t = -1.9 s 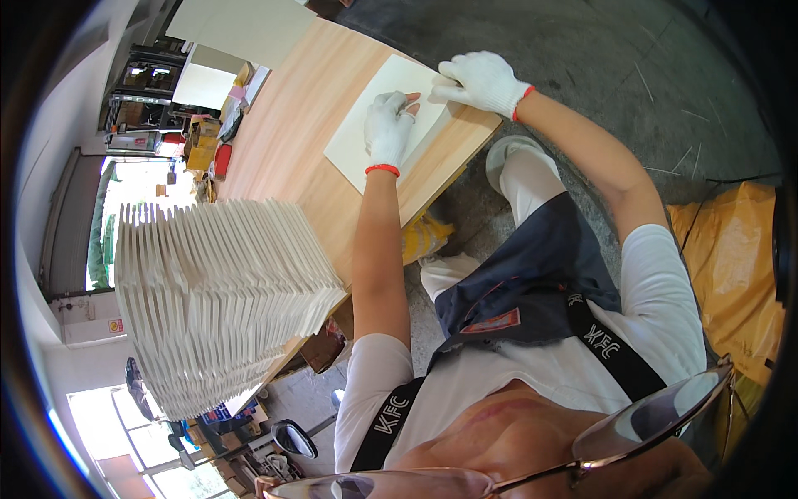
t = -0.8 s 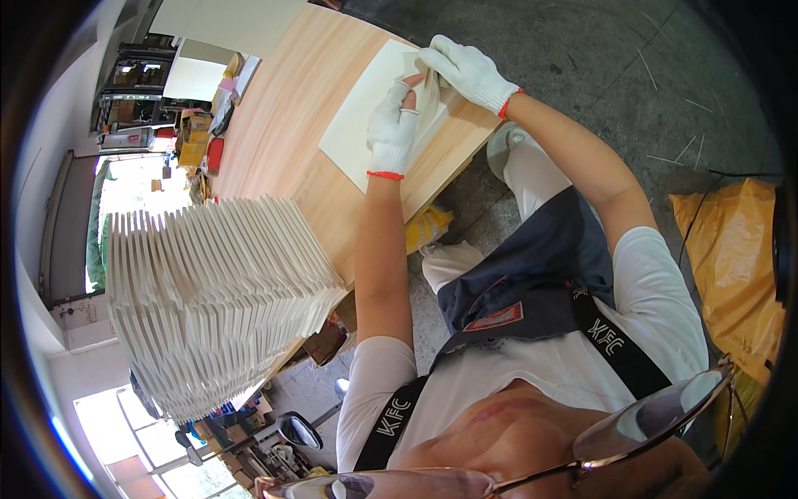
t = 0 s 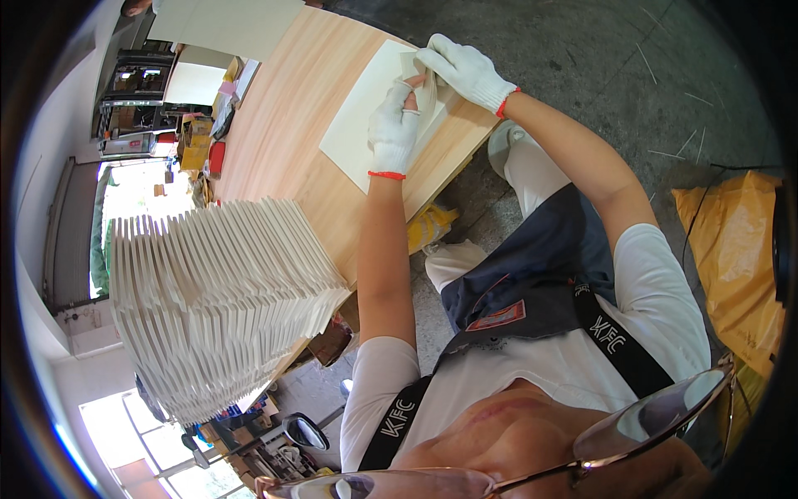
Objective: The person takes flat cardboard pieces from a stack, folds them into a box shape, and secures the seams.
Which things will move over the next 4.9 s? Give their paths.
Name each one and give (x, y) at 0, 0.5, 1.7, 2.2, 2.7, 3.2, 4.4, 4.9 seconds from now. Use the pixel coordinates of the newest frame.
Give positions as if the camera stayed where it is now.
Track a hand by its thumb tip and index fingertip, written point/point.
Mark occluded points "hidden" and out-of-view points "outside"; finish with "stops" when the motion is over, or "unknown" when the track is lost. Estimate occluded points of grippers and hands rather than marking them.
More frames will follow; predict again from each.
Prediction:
right hand: (425, 57)/(432, 58) (435, 62)/(450, 60) (434, 57)/(445, 63) (447, 79)/(460, 67) (427, 62)/(432, 66) (431, 64)/(435, 66) (448, 78)/(455, 72) (442, 74)/(456, 65)

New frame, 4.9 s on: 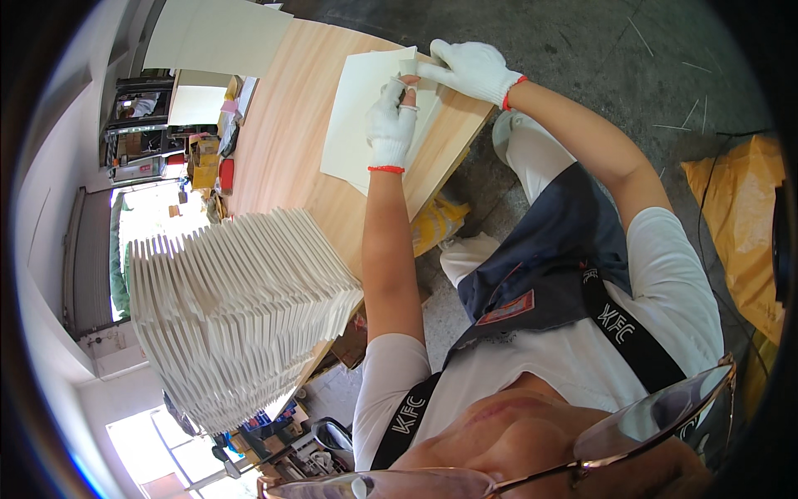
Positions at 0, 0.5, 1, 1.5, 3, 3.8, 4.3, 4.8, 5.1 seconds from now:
bundle of white sheets: (367, 117) (366, 117) (368, 115) (377, 127) (130, 326) (142, 342) hidden hidden hidden
left hand: (411, 93)/(416, 82) (414, 94)/(414, 82) (422, 98)/(414, 77) (451, 166)/(441, 148) (127, 345)/(130, 332) (145, 397)/(150, 360) (345, 178)/(326, 152) (399, 105)/(400, 89) (405, 105)/(402, 89)
right hand: (430, 71)/(443, 60) (420, 62)/(427, 65) (418, 60)/(433, 62) (419, 75)/(415, 80) (508, 81)/(480, 104) (507, 86)/(482, 107) (461, 55)/(460, 59) (410, 79)/(423, 66) (401, 63)/(405, 64)

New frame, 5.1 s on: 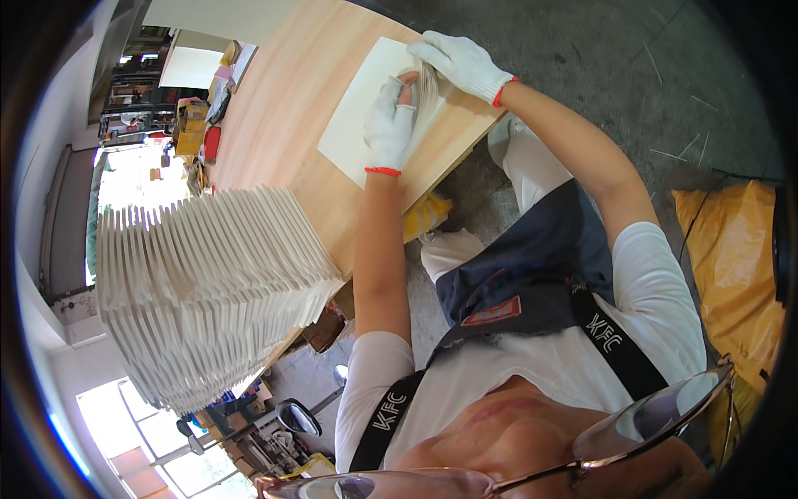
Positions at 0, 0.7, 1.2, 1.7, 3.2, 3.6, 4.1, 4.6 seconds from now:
bundle of white sheets: (369, 109) (371, 108) (371, 109) (373, 108) (385, 105) (388, 99) stops
left hand: (414, 96)/(414, 78) (421, 95)/(415, 73) (410, 91)/(411, 71) (424, 96)/(417, 74) (438, 97)/(441, 66) (448, 80)/(447, 59) (443, 80)/(447, 68) (453, 87)/(445, 71)
right hand: (419, 53)/(421, 54) (429, 62)/(418, 55) (429, 61)/(418, 52) (421, 56)/(422, 53) (458, 69)/(472, 60) (472, 65)/(484, 60) (452, 57)/(463, 55) (459, 52)/(454, 51)

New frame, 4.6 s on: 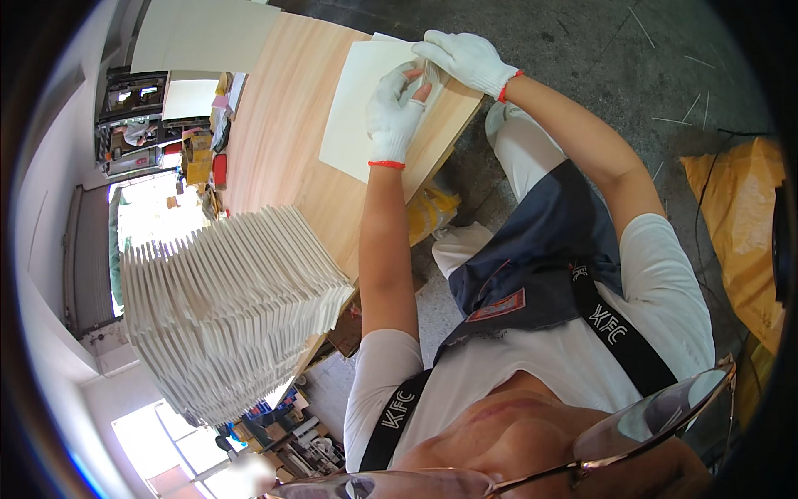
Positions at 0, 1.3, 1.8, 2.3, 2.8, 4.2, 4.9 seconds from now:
bundle of white sheets: (368, 109) (370, 109) (371, 110) (371, 109) (372, 107) (250, 205) (133, 348)
left hand: (428, 88)/(419, 74) (417, 82)/(416, 66) (424, 88)/(421, 65) (422, 89)/(418, 73) (427, 90)/(421, 69) (270, 289)/(263, 255) (131, 349)/(135, 333)
right hand: (429, 53)/(425, 52) (427, 54)/(431, 54) (437, 49)/(440, 48) (427, 52)/(436, 54) (427, 51)/(438, 54) (450, 51)/(411, 73) (455, 89)/(431, 104)

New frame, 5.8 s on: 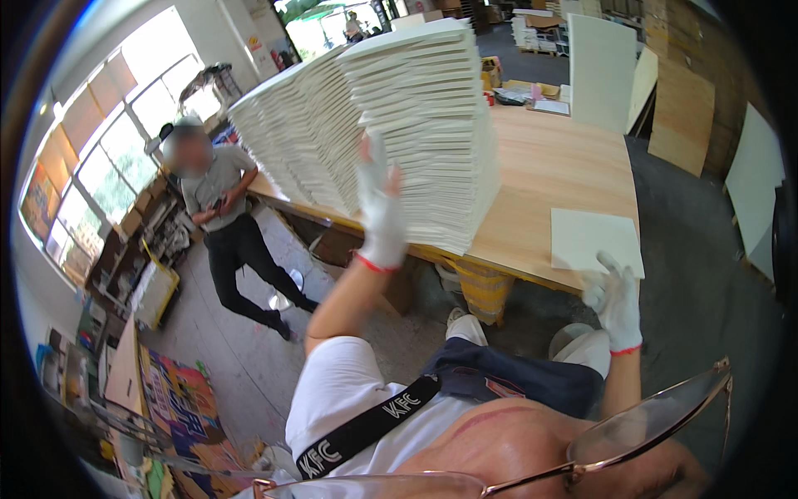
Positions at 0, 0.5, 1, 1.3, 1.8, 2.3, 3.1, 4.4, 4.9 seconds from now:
thin bundle of white sheets: (596, 242) (596, 242) (596, 242) (596, 242) (596, 242) (602, 244) (693, 268) (591, 19) hidden
staggered stack of white sheet bundles: (424, 137) (472, 128) (426, 141) (397, 167) (404, 125) stops
left hand: (396, 169)/(364, 138) (472, 229)/(430, 225) (429, 214)/(396, 204) (408, 211)/(383, 200) (518, 273)/(518, 250) (569, 272)/(571, 243) (575, 251)/(581, 233) (558, 10)/(546, 9) (530, 14)/(522, 13)
right hand: (621, 264)/(596, 253) (509, 183)/(499, 183) (480, 175)/(472, 173) (460, 172)/(463, 183) (591, 244)/(599, 234) (643, 261)/(639, 267) (724, 288)/(720, 289) (624, 23)/(628, 34) (633, 37)/(633, 49)

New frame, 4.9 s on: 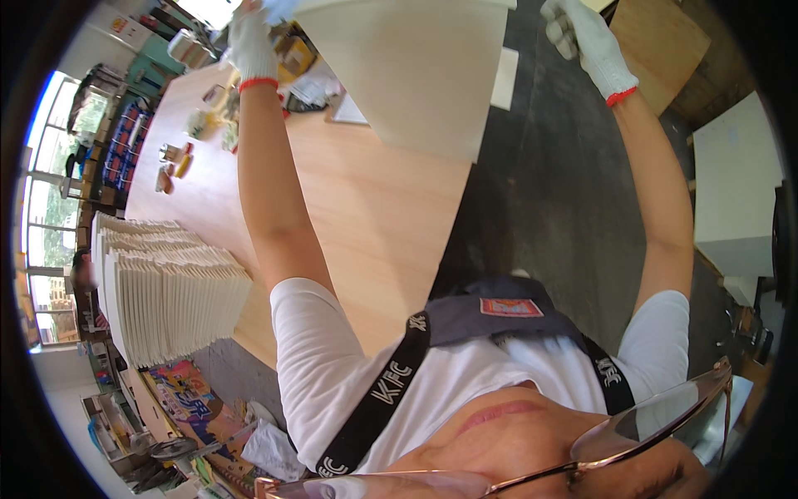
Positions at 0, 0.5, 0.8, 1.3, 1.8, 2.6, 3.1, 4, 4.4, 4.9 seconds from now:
tall neat stack of white sheets: (418, 75) (443, 95) (480, 84) (463, 99) (425, 226) (379, 394) (344, 408) (274, 405) stops
left hand: (263, 11)/(263, 1) (354, 137)/(365, 141) (359, 135)/(370, 141) (352, 168)/(370, 175) (326, 260)/(341, 255) (302, 348)/(316, 337) (305, 354)/(314, 339) (235, 320)/(235, 314) (239, 315)/(227, 309) (233, 317)/(231, 303)
right hand: outside/(538, 22) (495, 92)/(480, 91) (491, 106)/(475, 105) (484, 140)/(469, 140) (464, 224)/(451, 222) (446, 309)/(436, 300) (435, 318)/(428, 306) (332, 371)/(341, 362) (292, 260)/(293, 257) (310, 271)/(311, 270)

